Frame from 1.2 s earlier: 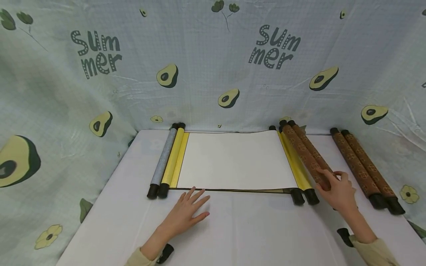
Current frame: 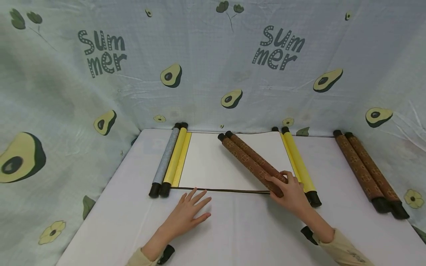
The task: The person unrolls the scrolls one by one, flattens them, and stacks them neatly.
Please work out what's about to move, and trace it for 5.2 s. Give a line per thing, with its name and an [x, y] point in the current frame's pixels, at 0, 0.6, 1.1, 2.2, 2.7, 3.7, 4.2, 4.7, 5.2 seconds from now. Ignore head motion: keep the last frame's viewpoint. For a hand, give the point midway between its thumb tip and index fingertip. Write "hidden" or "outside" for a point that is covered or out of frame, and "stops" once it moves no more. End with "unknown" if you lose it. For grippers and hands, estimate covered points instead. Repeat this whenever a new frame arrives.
brown patterned double-roller scroll: [254, 164] [240, 173] [239, 178] [240, 182] [240, 182] [240, 181] [238, 182] [237, 180] [236, 178]
right hand: [266, 186] [251, 194] [246, 202] [244, 187] [244, 172] [245, 170] [243, 173] [243, 171] [243, 169]

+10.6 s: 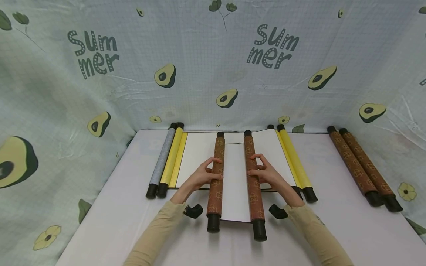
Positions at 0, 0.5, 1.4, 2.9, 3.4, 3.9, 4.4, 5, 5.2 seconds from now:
left hand: [220, 169] [218, 171] [217, 166] [215, 171] [215, 171] [215, 170] [212, 169] stops
right hand: [246, 165] [249, 166] [248, 167] [254, 167] [254, 168] [258, 167] [259, 166] stops

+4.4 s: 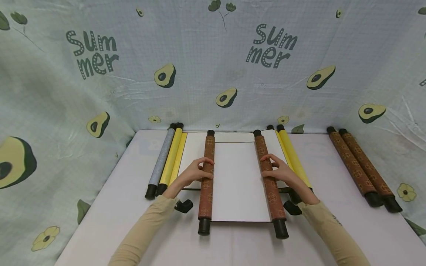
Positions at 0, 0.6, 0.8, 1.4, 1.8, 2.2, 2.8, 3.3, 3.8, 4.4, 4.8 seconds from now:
left hand: [211, 170] [209, 169] [209, 169] [206, 170] [206, 172] [205, 174] [202, 173] [203, 174] [199, 171] stops
right hand: [258, 166] [258, 165] [259, 164] [261, 166] [259, 170] [261, 171] [263, 171] [263, 172] [265, 169] [270, 169] [272, 168]

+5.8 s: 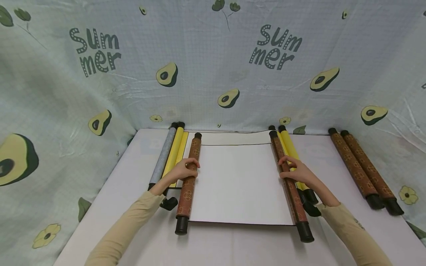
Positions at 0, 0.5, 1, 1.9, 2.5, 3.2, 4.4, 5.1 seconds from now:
left hand: [196, 171] [196, 172] [193, 173] [191, 171] [190, 174] [189, 173] stops
right hand: [276, 170] [276, 172] [277, 173] [282, 171] [281, 172] [287, 172] [290, 172] [293, 172]

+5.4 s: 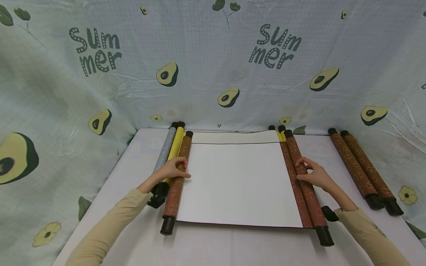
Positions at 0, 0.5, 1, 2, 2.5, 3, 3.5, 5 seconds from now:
left hand: [185, 172] [183, 172] [183, 173] [180, 170] [180, 174] [178, 172] [178, 171] [176, 167]
right hand: [293, 171] [294, 170] [296, 171] [299, 172] [301, 172] [303, 171] [305, 171] [311, 170]

